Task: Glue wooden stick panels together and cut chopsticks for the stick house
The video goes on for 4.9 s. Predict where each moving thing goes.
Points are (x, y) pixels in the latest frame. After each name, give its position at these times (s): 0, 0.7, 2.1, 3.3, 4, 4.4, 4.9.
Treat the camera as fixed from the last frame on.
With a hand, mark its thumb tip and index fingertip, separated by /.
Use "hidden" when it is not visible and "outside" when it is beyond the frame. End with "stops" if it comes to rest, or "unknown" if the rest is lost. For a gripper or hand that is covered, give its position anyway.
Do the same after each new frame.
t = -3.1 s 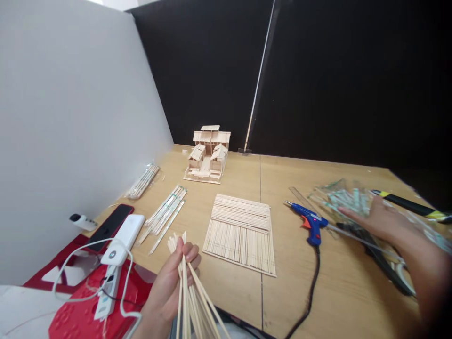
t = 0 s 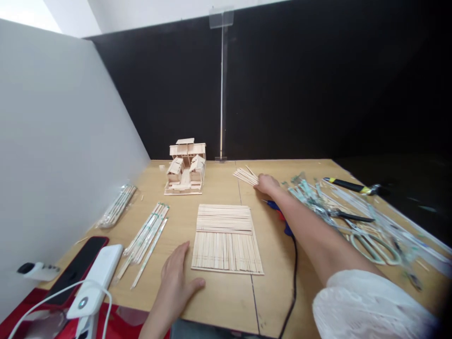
bundle of bare wooden chopsticks: (249, 177) (253, 181) (253, 181) (271, 167) (275, 171) stops
flat wooden stick panel: (226, 236) (228, 237) (227, 203) (227, 202) (229, 199) (240, 186) (240, 179)
left hand: (198, 278)/(188, 245) (201, 267)/(196, 241) (209, 224)/(207, 206) (206, 220)/(203, 208) (212, 215)/(210, 205) (223, 202)/(221, 193) (210, 192)/(211, 191)
right hand: (256, 187)/(260, 181) (259, 270)/(251, 240) (247, 222)/(248, 207) (275, 173)/(272, 169) (245, 179)/(246, 180) (252, 166)/(251, 168) (240, 161)/(239, 157)

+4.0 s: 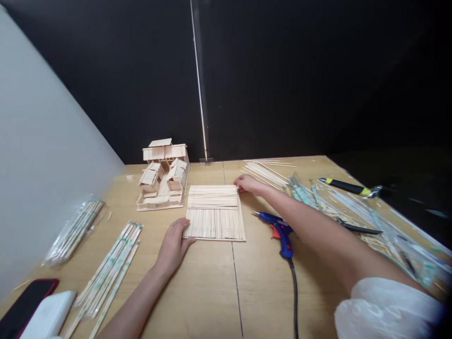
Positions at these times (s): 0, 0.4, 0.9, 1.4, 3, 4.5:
flat wooden stick panel: (214, 212) (227, 194) (227, 186) stops
wooden stick house model: (164, 175) (164, 175) (164, 175) (163, 177) hidden (172, 211)
left hand: (193, 236)/(190, 222) (207, 216)/(204, 205) (190, 206)/(191, 205) unknown
right hand: (233, 185)/(234, 186) (240, 168)/(239, 170) (226, 164)/(225, 159) (179, 198)/(176, 190) (255, 198)/(251, 198) (267, 179)/(266, 181)

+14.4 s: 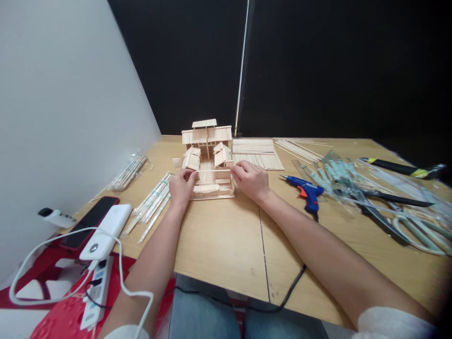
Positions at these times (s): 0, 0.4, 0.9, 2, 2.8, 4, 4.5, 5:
single wooden chopstick: (211, 169) (211, 170) (212, 170) (212, 170) (212, 170) (255, 144) (228, 155) (214, 159)
right hand: (237, 170)/(234, 174) (236, 170)/(233, 174) (235, 170)/(233, 173) (237, 170)/(234, 174) (237, 170)/(234, 174) (246, 160)/(249, 161) (220, 165)/(219, 165) (210, 157)/(212, 158)

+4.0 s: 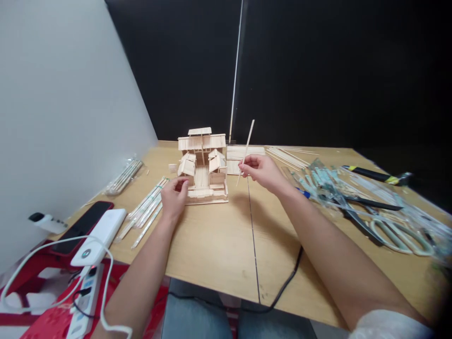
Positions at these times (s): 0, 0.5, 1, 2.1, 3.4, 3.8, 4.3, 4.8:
single wooden chopstick: (246, 153) (221, 161) (208, 165) (206, 163) (207, 162) (208, 158) (208, 157) (205, 152)
left hand: (187, 182)/(187, 180) (186, 183)/(187, 181) (187, 183)/(190, 182) (189, 184)/(191, 183) (203, 176)/(206, 175) (205, 174)/(208, 174) (205, 174)/(209, 175) (202, 169)/(202, 168)
right hand: (238, 167)/(241, 167) (214, 171)/(213, 171) (205, 163)/(206, 164) (205, 162)/(205, 163) (205, 162)/(205, 163) (206, 161)/(205, 163) (206, 162)/(205, 164) (200, 151)/(204, 155)

